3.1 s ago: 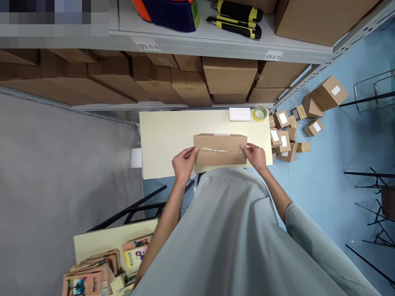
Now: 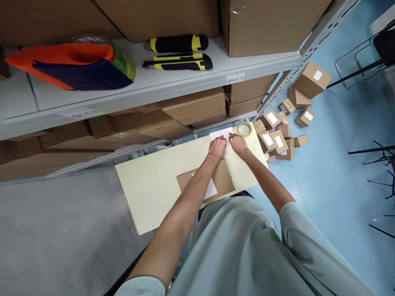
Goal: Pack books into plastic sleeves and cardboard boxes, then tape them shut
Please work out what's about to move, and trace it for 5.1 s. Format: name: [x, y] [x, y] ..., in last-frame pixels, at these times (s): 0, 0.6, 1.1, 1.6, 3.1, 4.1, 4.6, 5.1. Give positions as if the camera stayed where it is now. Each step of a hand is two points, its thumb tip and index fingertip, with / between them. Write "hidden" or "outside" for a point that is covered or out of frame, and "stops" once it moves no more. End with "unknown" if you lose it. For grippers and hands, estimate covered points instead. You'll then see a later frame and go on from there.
white adhesive label with yellow mark: [221, 134] [220, 132] [220, 131] [198, 141] [170, 146] [199, 223] [204, 226] [207, 225]
left hand: [223, 144]/[226, 143] [222, 143]/[225, 141] [217, 137]/[218, 136] [199, 146]/[196, 144] [168, 157]/[168, 155] [178, 221]/[181, 218] [181, 229]/[183, 228] [185, 232]/[186, 231]
right hand: [233, 141]/[229, 140] [230, 138]/[229, 139] [223, 139]/[222, 138] [216, 145]/[222, 138] [215, 146]/[224, 138] [204, 214]/[212, 202] [207, 218]/[215, 205] [210, 217]/[218, 203]

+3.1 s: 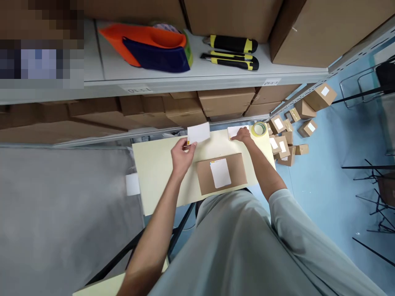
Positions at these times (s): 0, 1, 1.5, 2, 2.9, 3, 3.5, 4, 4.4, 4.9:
white adhesive label with yellow mark: [199, 132] [232, 192] [235, 194] [239, 193] [232, 193] [234, 193] [236, 194] [233, 189] [226, 184] [207, 194]
glossy label backing paper: hidden hidden hidden hidden hidden hidden hidden [227, 203] [199, 198] [163, 213]
left hand: [195, 142]/[193, 140] [216, 194]/[214, 193] [217, 202]/[217, 202] [222, 203]/[220, 204] [234, 204]/[232, 205] [234, 203]/[233, 203] [236, 203]/[236, 204] [214, 204]/[214, 203] [184, 209]/[184, 211] [126, 227]/[131, 224]
right hand: [230, 140]/[238, 135] [236, 192]/[237, 185] [240, 195]/[241, 188] [243, 194]/[244, 186] [236, 191]/[236, 181] [238, 195]/[237, 191] [240, 199]/[242, 199] [250, 189]/[251, 189] [245, 185]/[247, 186] [228, 192]/[231, 192]

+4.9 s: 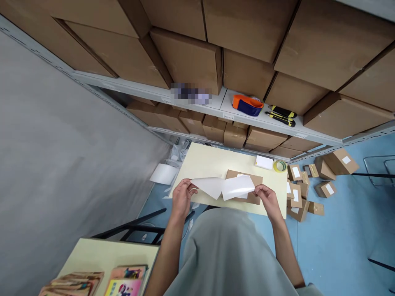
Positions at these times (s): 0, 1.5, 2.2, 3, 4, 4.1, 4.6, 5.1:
white adhesive label with yellow mark: [238, 187] [216, 184] [224, 181] [233, 179] [219, 171] [214, 169] [203, 162] [203, 162]
glossy label backing paper: [208, 187] [149, 149] hidden hidden hidden hidden hidden hidden
left hand: [191, 182]/[190, 184] [155, 148]/[152, 148] [215, 185]/[217, 185] [226, 184]/[229, 186] [209, 173]/[210, 177] [205, 170]/[206, 175] [195, 168]/[196, 173] [194, 166]/[196, 171]
right hand: [255, 189]/[255, 193] [224, 182]/[225, 188] [230, 180]/[231, 186] [238, 179]/[237, 186] [228, 161]/[230, 165] [224, 152]/[225, 157] [199, 100]/[197, 92] [196, 95]/[193, 86]

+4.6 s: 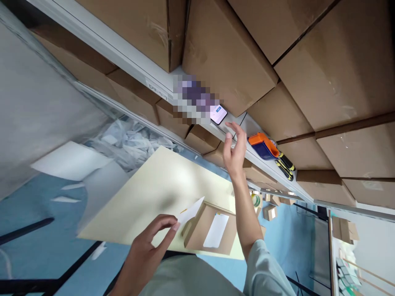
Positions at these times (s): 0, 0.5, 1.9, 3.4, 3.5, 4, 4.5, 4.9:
white adhesive label with yellow mark: [190, 212] [189, 209] [180, 214] [179, 205] stops
left hand: [176, 225]/[174, 229] [176, 219]/[172, 224] [164, 224]/[162, 229] [164, 216]/[162, 219] [163, 217]/[162, 219] [163, 218]/[161, 220] [163, 217]/[162, 220] [165, 218]/[164, 220]
right hand: [230, 135]/[228, 120] [221, 118]/[220, 103] [199, 99]/[191, 85] [213, 103]/[205, 90] [213, 103]/[206, 90] [215, 104]/[208, 90] [217, 107]/[210, 93] [216, 108]/[209, 94]

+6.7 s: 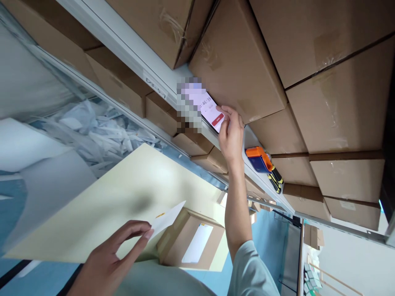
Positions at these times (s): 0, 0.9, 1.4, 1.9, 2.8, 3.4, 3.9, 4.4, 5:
white adhesive label with yellow mark: [167, 219] [177, 231] [227, 276] [230, 290] [207, 253] [204, 249] [209, 253] [206, 249] [204, 251]
left hand: [150, 234]/[146, 235] [166, 235]/[165, 232] [222, 271]/[210, 267] [223, 279]/[207, 267] [199, 245]/[195, 248] [197, 241]/[194, 241] [192, 278]/[200, 258] [186, 272]/[197, 251] [179, 277]/[197, 257]
right hand: [226, 118]/[218, 105] [207, 216]/[199, 220] [230, 260]/[224, 257] [233, 283]/[227, 284] [211, 253]/[208, 253] [209, 247]/[205, 249] [201, 274]/[198, 263] [198, 264]/[201, 245] [195, 276]/[199, 255]

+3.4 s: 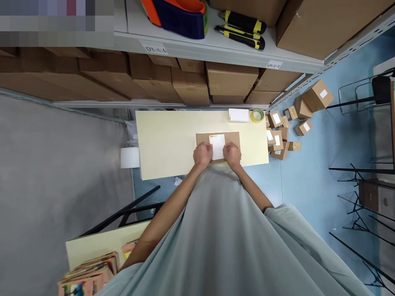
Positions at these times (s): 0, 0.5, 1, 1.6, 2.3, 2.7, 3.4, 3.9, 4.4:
left hand: [210, 145]/[211, 147] [216, 162]/[220, 153] [212, 162]/[216, 151] [210, 165]/[218, 153] [211, 158]/[215, 147] [212, 169]/[217, 156] [207, 163]/[215, 150] [210, 152]/[213, 142] [206, 169]/[195, 157]
right hand: [226, 146]/[225, 149] [224, 160]/[219, 156] [222, 157]/[220, 148] [223, 163]/[221, 153] [220, 156]/[220, 146] [219, 156]/[217, 146] [220, 156]/[216, 147] [223, 157]/[216, 152] [234, 164]/[234, 152]

